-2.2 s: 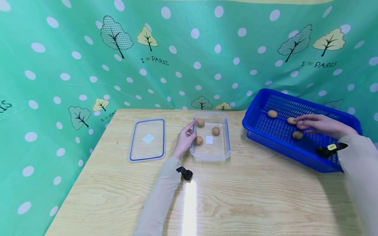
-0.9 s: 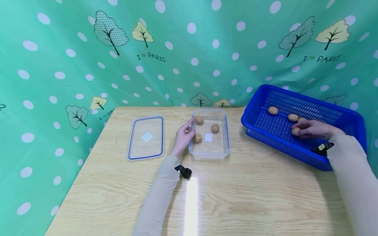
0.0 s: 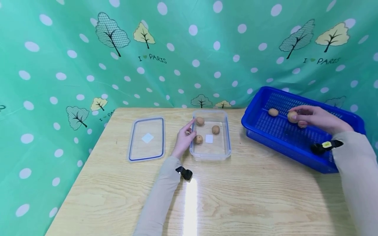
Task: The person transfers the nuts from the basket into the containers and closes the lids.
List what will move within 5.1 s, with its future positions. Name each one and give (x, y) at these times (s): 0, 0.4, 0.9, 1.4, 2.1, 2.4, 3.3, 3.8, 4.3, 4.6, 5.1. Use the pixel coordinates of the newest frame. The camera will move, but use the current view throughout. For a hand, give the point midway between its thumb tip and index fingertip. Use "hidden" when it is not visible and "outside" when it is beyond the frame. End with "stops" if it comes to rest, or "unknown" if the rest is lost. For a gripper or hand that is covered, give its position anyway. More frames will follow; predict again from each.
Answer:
brown walnut: (292, 117) (284, 113) (270, 111) (253, 115) (233, 117) (224, 116) (205, 123) (203, 135) stops
right hand: (292, 114) (284, 111) (269, 108) (251, 113) (230, 114) (221, 114) (206, 120) (209, 120) (218, 118) (223, 121) (240, 122)

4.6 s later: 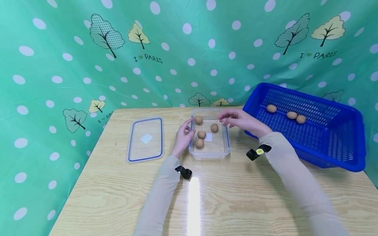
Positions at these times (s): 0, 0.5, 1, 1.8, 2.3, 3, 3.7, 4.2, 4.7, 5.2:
brown walnut: (301, 119) (301, 119) (301, 119) (301, 119) (301, 119) (301, 119) (300, 119) (296, 122) (291, 119) (285, 114)
right hand: (220, 120) (237, 120) (251, 117) (278, 115) (291, 110) (299, 112) (303, 117) (294, 123) (290, 117) (284, 113)

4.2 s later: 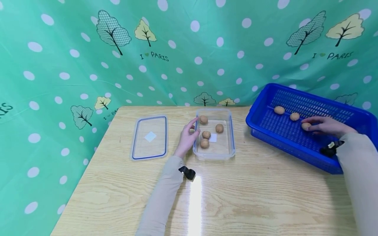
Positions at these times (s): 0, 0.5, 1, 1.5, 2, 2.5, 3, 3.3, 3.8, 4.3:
brown walnut: (307, 126) (301, 122) (295, 117) (287, 111) (280, 107) (265, 105) (252, 105) (243, 108) (227, 114) (217, 119)
right hand: (304, 126) (299, 120) (293, 115) (287, 108) (280, 104) (265, 102) (249, 102) (241, 105) (225, 111) (215, 117)

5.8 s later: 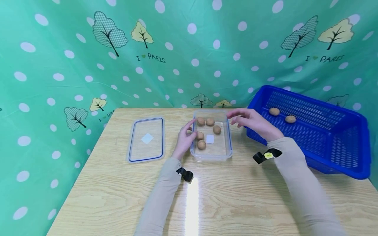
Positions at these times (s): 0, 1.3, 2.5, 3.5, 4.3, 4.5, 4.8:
brown walnut: (291, 119) (291, 119) (291, 119) (287, 122) (283, 114) (281, 111) (275, 108)
right hand: (229, 117) (269, 107) (289, 112) (287, 121) (281, 112) (279, 108) (274, 106)

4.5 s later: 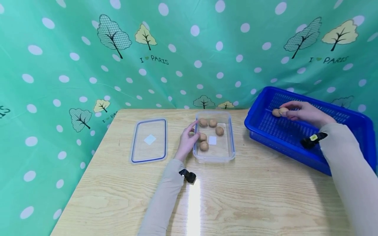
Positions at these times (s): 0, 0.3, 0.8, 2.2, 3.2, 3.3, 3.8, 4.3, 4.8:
brown walnut: (284, 112) (278, 109) (263, 109) (220, 131) (213, 146) stops
right hand: (282, 109) (277, 107) (262, 107) (217, 130) (222, 133) (224, 133) (237, 126) (254, 118) (270, 110)

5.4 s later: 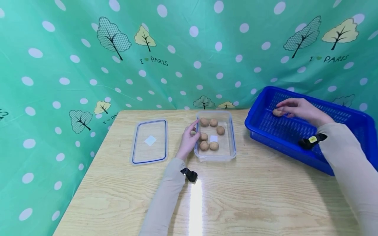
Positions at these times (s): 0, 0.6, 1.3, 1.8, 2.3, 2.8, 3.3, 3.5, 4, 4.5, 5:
brown walnut: (278, 112) (278, 112) (278, 109) (277, 110) (276, 113) (275, 114) (265, 113) (265, 113) (262, 118) (260, 119) (261, 112)
right hand: (279, 106) (281, 106) (278, 107) (277, 110) (276, 111) (275, 112) (272, 115) (270, 114) (263, 118) (259, 118) (260, 111)

